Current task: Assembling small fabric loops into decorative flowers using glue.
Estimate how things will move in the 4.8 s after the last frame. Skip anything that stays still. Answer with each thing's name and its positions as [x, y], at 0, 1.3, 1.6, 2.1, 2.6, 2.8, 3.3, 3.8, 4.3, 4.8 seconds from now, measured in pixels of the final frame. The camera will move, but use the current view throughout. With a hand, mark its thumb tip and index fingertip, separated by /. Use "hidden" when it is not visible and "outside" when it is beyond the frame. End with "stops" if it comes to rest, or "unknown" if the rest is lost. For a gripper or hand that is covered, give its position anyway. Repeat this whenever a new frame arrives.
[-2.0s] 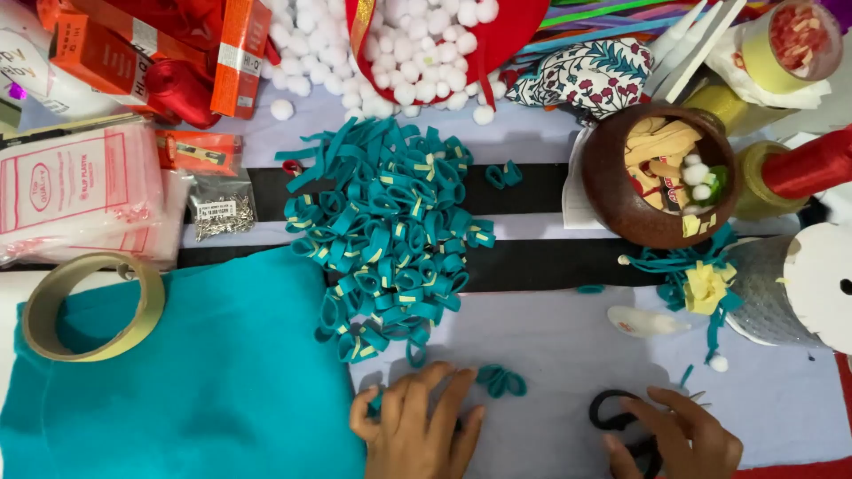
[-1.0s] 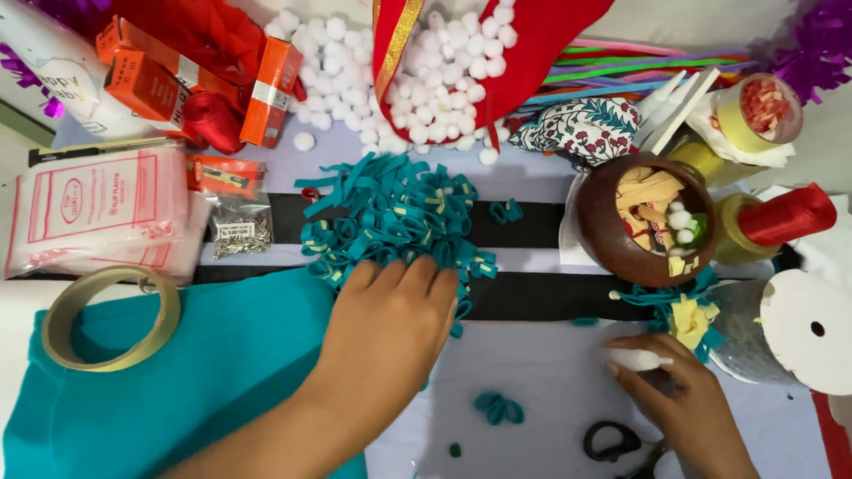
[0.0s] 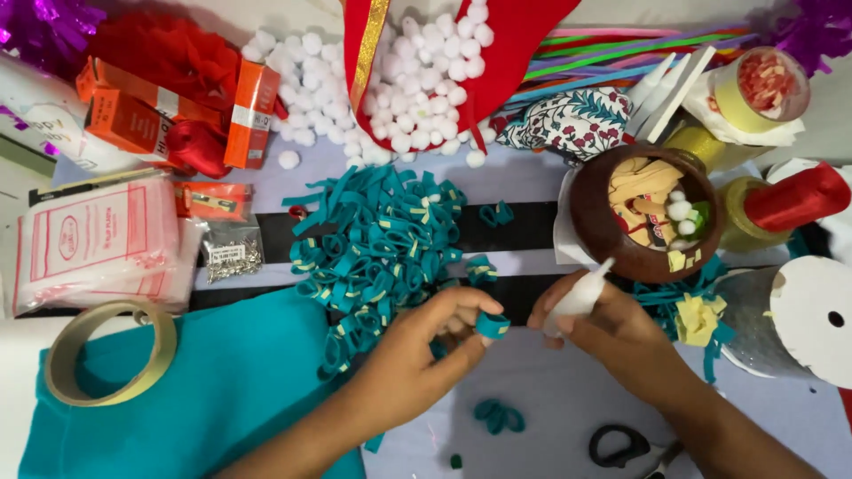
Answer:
small white glue bottle: [578, 298] [509, 312] stops
teal fabric loop with a yellow strip: [491, 325] [473, 321] [475, 322] [503, 363] [521, 378] [516, 381] [504, 370] [477, 327] [472, 316] [477, 302]
left hand: [485, 339]/[500, 310] [471, 325]/[473, 312] [471, 326]/[473, 311] [502, 373]/[491, 344] [521, 393]/[516, 344] [529, 402]/[520, 366] [506, 371]/[509, 366] [473, 330]/[476, 319] [466, 323]/[465, 300] [470, 318]/[460, 288]
right hand: [561, 316]/[549, 309] [517, 326]/[509, 306] [562, 327]/[530, 288] [566, 410]/[570, 380] [541, 387]/[535, 380] [538, 381]/[535, 382] [535, 378]/[531, 369] [561, 374]/[550, 314] [580, 326]/[579, 309] [578, 282]/[592, 296]

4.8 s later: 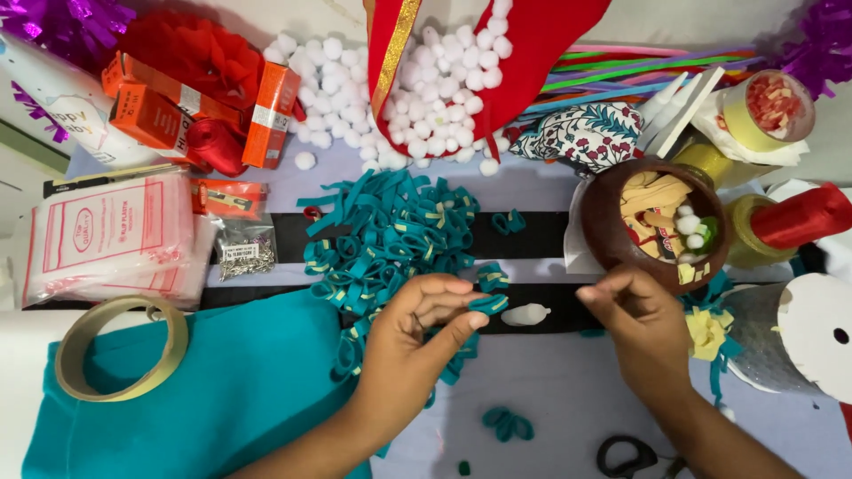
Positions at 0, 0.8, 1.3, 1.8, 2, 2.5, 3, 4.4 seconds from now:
small white glue bottle: [526, 315] [526, 315] [526, 315] [526, 315] [526, 315] [526, 315] [523, 324] [549, 312]
teal fabric loop with a yellow strip: [489, 305] [487, 305] [487, 305] [487, 304] [488, 303] [476, 296] [469, 289] [482, 292]
left hand: [481, 321]/[471, 290] [479, 318]/[470, 297] [478, 319]/[469, 297] [478, 317]/[469, 296] [479, 316]/[470, 296] [468, 309]/[461, 288] [460, 298]/[462, 273] [472, 303]/[475, 293]
right hand: [585, 289]/[599, 304] [577, 308]/[581, 290] [589, 298]/[598, 305] [606, 276]/[602, 284] [606, 288]/[629, 314] [581, 321]/[552, 294] [530, 337]/[523, 320] [571, 316]/[551, 300]

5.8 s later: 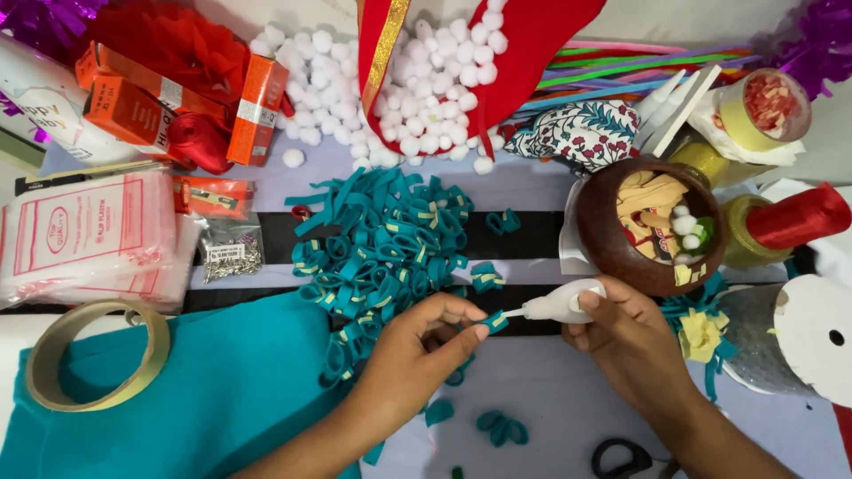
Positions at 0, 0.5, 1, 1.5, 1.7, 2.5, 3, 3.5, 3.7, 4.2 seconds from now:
right hand: [585, 294]/[567, 309] [591, 301]/[573, 308] [590, 303]/[573, 312] [596, 301]/[574, 307] [592, 305]/[575, 312] [593, 310]/[576, 312] [592, 310]/[578, 312] [598, 314]/[583, 312] [590, 315]/[575, 314] [596, 315]/[584, 312]

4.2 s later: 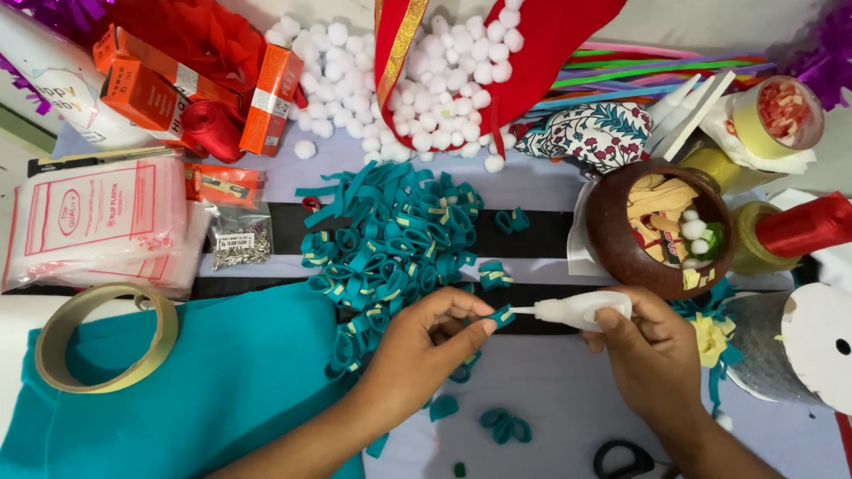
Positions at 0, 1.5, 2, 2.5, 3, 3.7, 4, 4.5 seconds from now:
small white glue bottle: [582, 311] [578, 316] [579, 315] [582, 317] [579, 319] [612, 292] [611, 267] [624, 353]
teal fabric loop with a yellow strip: [502, 317] [499, 311] [500, 312] [498, 312] [499, 312] [498, 310] [495, 303] [514, 374]
left hand: [490, 325]/[496, 319] [488, 320]/[493, 312] [490, 322]/[495, 316] [487, 321]/[493, 314] [489, 321]/[494, 312] [486, 319]/[491, 310] [482, 311]/[487, 303] [500, 383]/[502, 377]
right hand: [605, 314]/[592, 311] [598, 316]/[586, 313] [600, 318]/[587, 314] [601, 318]/[593, 315] [598, 321]/[589, 317] [644, 291]/[621, 293] [615, 297]/[597, 275] [626, 373]/[627, 344]

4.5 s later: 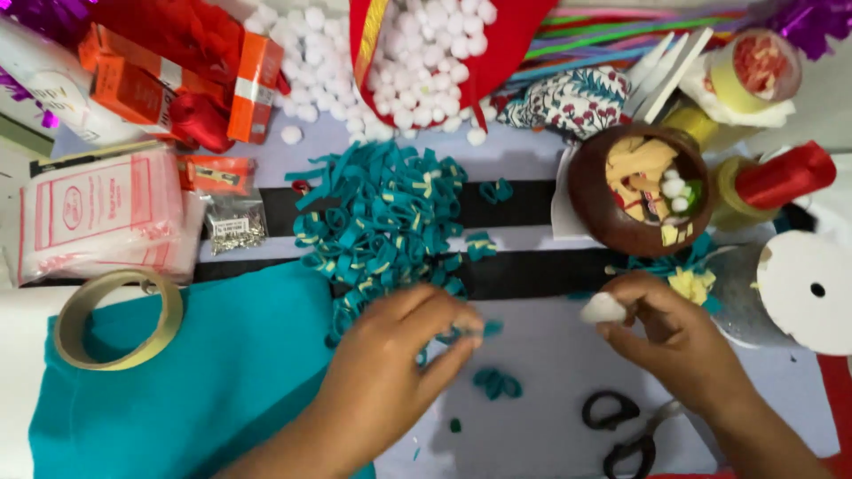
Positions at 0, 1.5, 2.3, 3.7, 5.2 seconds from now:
small white glue bottle: [603, 310] [580, 328] stops
teal fabric loop with a yellow strip: [487, 329] [514, 388] [527, 377] [498, 389] [496, 390]
partial flower of teal fabric loops: [498, 383] [498, 383] [496, 381] [483, 376] [481, 375]
left hand: [476, 337]/[476, 332] [506, 413]/[502, 398] [494, 407]/[469, 387] [485, 407]/[473, 381] [481, 403]/[475, 378]
right hand: [605, 328]/[606, 301] [599, 435]/[590, 420] [544, 393]/[545, 372] [508, 405]/[511, 398] [506, 411]/[510, 377]

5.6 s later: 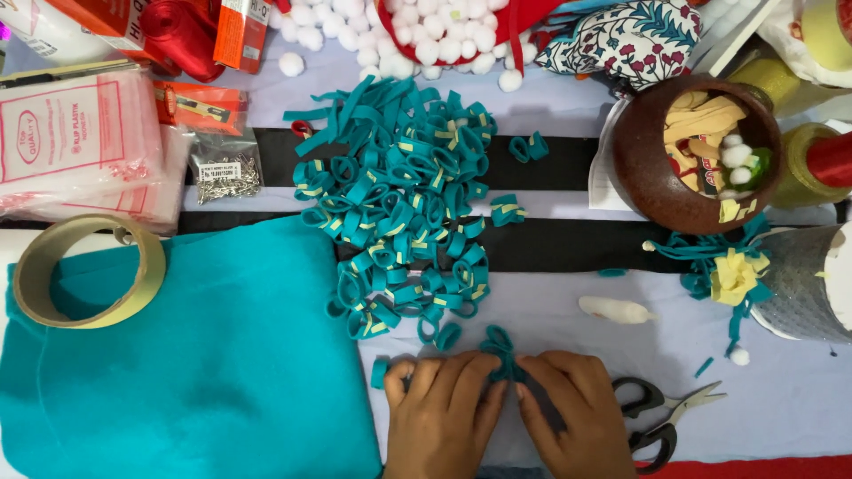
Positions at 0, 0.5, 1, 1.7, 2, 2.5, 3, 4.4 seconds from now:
left hand: [501, 382]/[493, 362] [499, 379]/[489, 365] [500, 377]/[487, 364] [502, 379]/[489, 370] [501, 378]/[490, 372] [478, 386]/[489, 361] [472, 394]/[488, 366] [486, 390]/[473, 346]
right hand: [523, 390]/[522, 358] [529, 399]/[531, 367] [510, 400]/[525, 364] [523, 391]/[523, 374] [520, 393]/[521, 373] [545, 393]/[527, 361] [541, 397]/[529, 367] [617, 397]/[597, 389]

